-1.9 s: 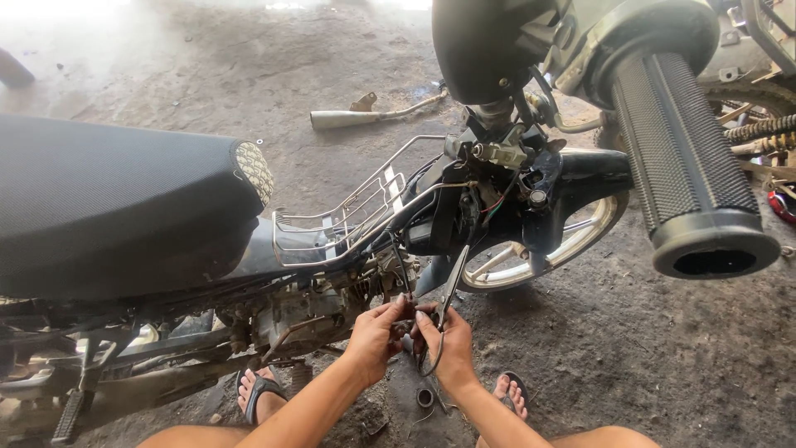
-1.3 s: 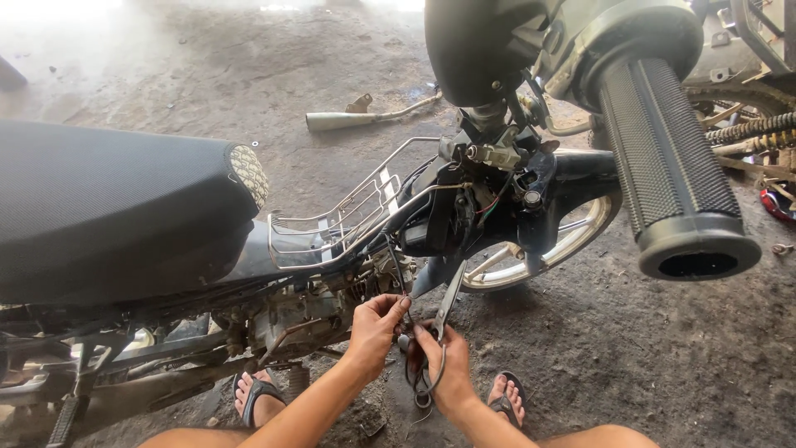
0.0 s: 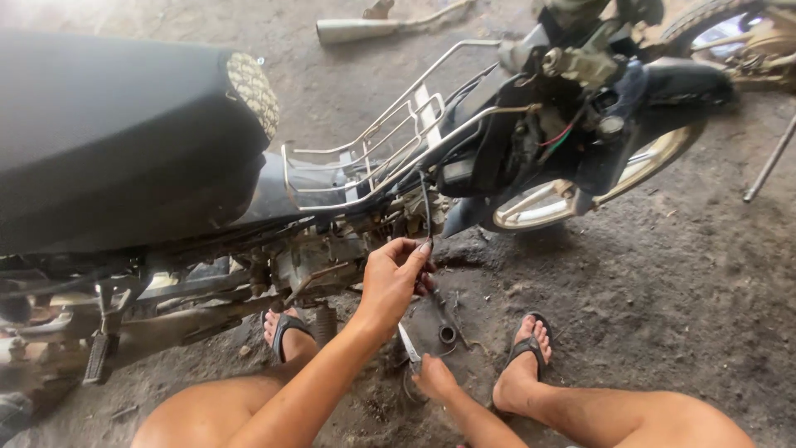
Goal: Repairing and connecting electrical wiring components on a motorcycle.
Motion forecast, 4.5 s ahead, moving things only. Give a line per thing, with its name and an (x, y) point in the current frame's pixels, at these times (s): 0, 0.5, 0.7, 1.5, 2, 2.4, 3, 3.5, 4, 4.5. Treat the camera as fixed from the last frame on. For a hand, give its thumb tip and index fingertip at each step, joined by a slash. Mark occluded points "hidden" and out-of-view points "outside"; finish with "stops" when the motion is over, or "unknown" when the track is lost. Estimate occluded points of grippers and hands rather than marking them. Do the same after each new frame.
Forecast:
roll of black electrical tape: (448, 333) (449, 330) (445, 329) (480, 323) (473, 300) (469, 288) (474, 291) (480, 297) (482, 302) (473, 301)
black-sleeved electrical wire: (429, 243) (429, 240) (428, 247) (439, 268) (452, 269) stops
left hand: (426, 245)/(431, 251) (423, 245)/(427, 251) (423, 250)/(428, 256) (435, 271)/(424, 252) (457, 289)/(446, 259) (465, 309)/(450, 256) (463, 300)/(452, 258) (458, 293)/(433, 249) (452, 289)/(426, 248) (448, 285)/(431, 258)
right hand: (413, 375)/(426, 362) (438, 357)/(444, 343) (436, 338)/(442, 331) (482, 340)/(472, 320) (471, 323)/(478, 303) (475, 293)/(473, 263) (477, 306)/(473, 265) (481, 296)/(482, 281) (463, 311)/(479, 301) (468, 310)/(477, 301)

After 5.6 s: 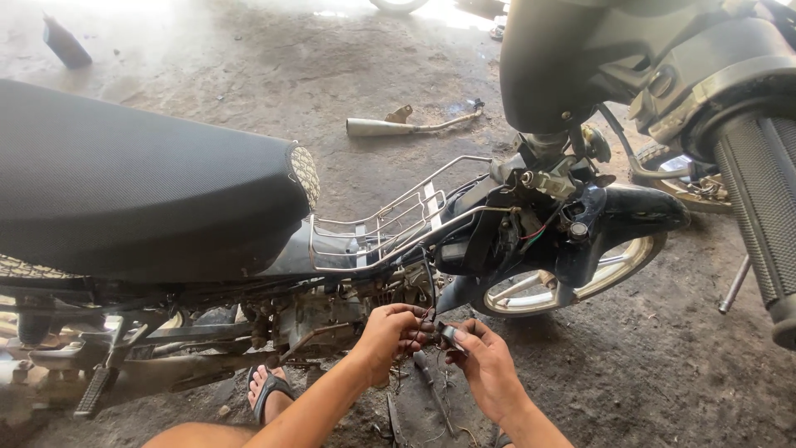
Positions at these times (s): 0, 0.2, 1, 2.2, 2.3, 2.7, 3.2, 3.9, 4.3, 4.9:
roll of black electrical tape: (453, 337) (447, 332) (442, 329) (440, 326) (438, 326) (425, 298) (412, 291) (410, 312) (413, 317) (399, 301)
black-sleeved electrical wire: (434, 311) (437, 312) (437, 315) (434, 314) (433, 313) (416, 318) (408, 308) (414, 294) (419, 290) (423, 289)
left hand: (416, 319)/(426, 313) (420, 315)/(430, 318) (426, 319)/(433, 319) (428, 321)/(425, 328) (425, 321)/(420, 324) (408, 309)/(407, 314) (407, 312)/(397, 307) (397, 303)/(398, 300) (404, 310)/(420, 296) (396, 303)/(389, 289)
right hand: (459, 335)/(459, 337) (454, 333)/(453, 333) (443, 327)/(442, 327) (443, 326)/(445, 327) (440, 324)/(442, 324) (424, 315)/(422, 295) (409, 290)/(419, 279) (420, 306)/(419, 294) (427, 307)/(425, 293) (423, 312)/(422, 304)

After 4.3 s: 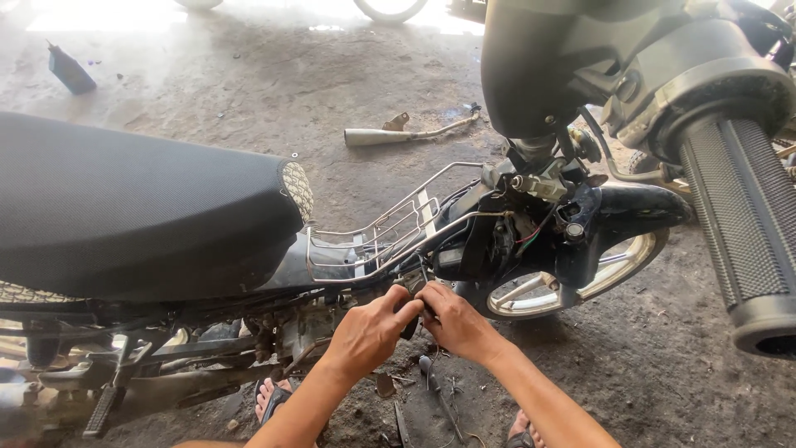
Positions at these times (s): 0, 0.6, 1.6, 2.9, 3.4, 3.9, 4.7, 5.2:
roll of black electrical tape: (409, 324) (397, 307) (412, 321) (399, 304) (417, 326) (414, 332) (421, 331) (426, 300)
black-sleeved electrical wire: (415, 296) (419, 295) (416, 298) (419, 301) (424, 304) (420, 307) (421, 311) (417, 317)
left hand: (400, 317)/(415, 303) (394, 310)/(386, 295) (401, 314)/(402, 304) (394, 303)/(389, 287) (417, 312)/(402, 313) (408, 315)/(407, 312) (405, 321)/(405, 315) (405, 323)/(400, 316)
right hand: (425, 313)/(422, 299) (421, 318)/(419, 309) (421, 313)/(418, 298) (424, 318)/(419, 308) (425, 313)/(424, 304) (421, 322)/(418, 307) (420, 347)/(423, 337) (430, 307)/(427, 301)

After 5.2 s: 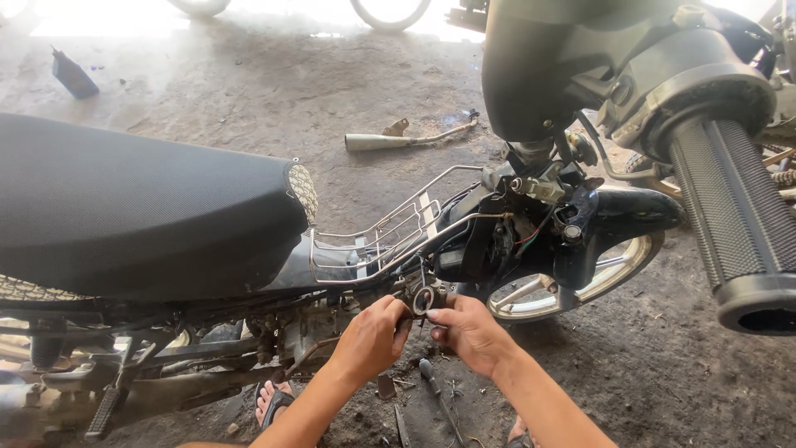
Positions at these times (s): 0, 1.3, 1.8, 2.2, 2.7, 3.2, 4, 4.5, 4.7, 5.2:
roll of black electrical tape: (427, 301) (428, 340) (432, 344) (436, 345) (432, 352) (437, 348) (443, 369) (446, 379) (449, 383) (472, 408)
black-sleeved electrical wire: (418, 319) (423, 322) (426, 321) (428, 322) (428, 321) (422, 320) (432, 327) (427, 325) (428, 324) (439, 332)
left hand: (406, 325)/(401, 318) (417, 328)/(411, 327) (419, 331)/(419, 322) (421, 330)/(420, 325) (422, 329)/(421, 324) (419, 322)/(420, 324) (425, 325)/(427, 327) (429, 325)/(428, 335) (431, 325)/(429, 334) (440, 327)/(444, 332)
right hand: (431, 308)/(428, 303) (422, 348)/(436, 343) (424, 350)/(439, 346) (427, 350)/(434, 340) (424, 354)/(430, 348) (421, 352)/(428, 361) (432, 342)/(429, 340) (428, 352)/(422, 346) (431, 359)/(424, 357) (446, 380)/(438, 389)

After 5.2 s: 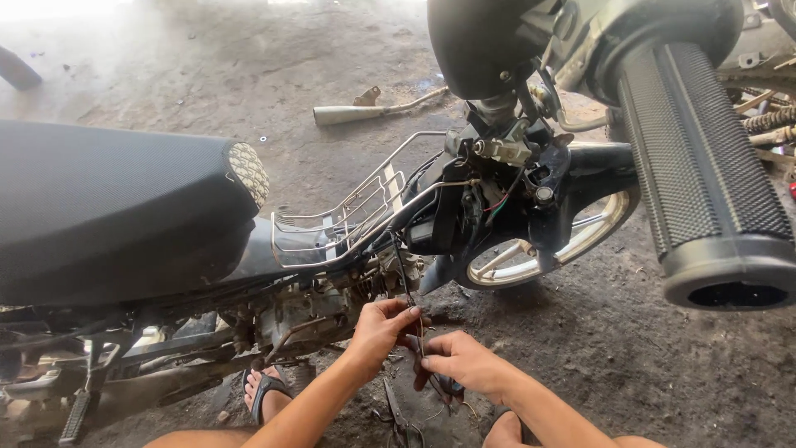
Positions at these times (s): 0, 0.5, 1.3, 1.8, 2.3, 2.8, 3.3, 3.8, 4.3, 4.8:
roll of black electrical tape: (450, 387) (520, 362) hidden hidden hidden hidden hidden hidden hidden (508, 230)
black-sleeved electrical wire: (415, 312) (449, 301) (446, 224) (492, 206) (497, 211) (497, 204) (497, 218) (490, 212) (497, 210) (480, 212)
left hand: (416, 308)/(422, 312) (452, 303)/(453, 298) (464, 271)/(459, 261) (487, 228)/(484, 196) (505, 216)/(500, 204) (492, 209)/(489, 202) (502, 226)/(493, 196) (494, 215)/(492, 201) (493, 214)/(492, 204) (466, 213)/(461, 188)
right hand: (424, 361)/(416, 370) (491, 345)/(484, 349) (581, 181)/(557, 188) (564, 174)/(539, 188) (572, 178)/(544, 191) (561, 165)/(559, 159) (546, 178)/(550, 174) (550, 235)/(555, 231) (524, 189)/(533, 188) (508, 195)/(520, 195)

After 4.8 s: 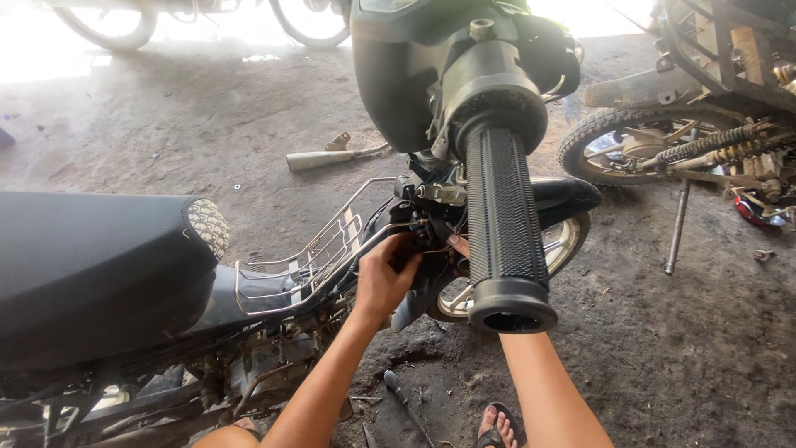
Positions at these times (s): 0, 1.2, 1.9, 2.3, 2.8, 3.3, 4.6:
roll of black electrical tape: (463, 266) (467, 273) (461, 272) (457, 274) (459, 282) (451, 277) (470, 324)
black-sleeved electrical wire: (433, 251) (404, 280) (413, 255) (413, 250) (408, 273) (408, 267) (444, 293)
left hand: (417, 254)/(410, 232) (395, 321)/(391, 287) (406, 291)/(392, 267) (405, 282)/(404, 259) (388, 276)/(387, 265) (387, 291)/(390, 274) (443, 309)/(444, 288)
right hand: (459, 233)/(471, 232) (450, 246)/(453, 249) (447, 244)/(449, 245) (446, 244)/(447, 244) (442, 252)/(442, 256) (438, 248)/(438, 250) (451, 296)/(447, 299)

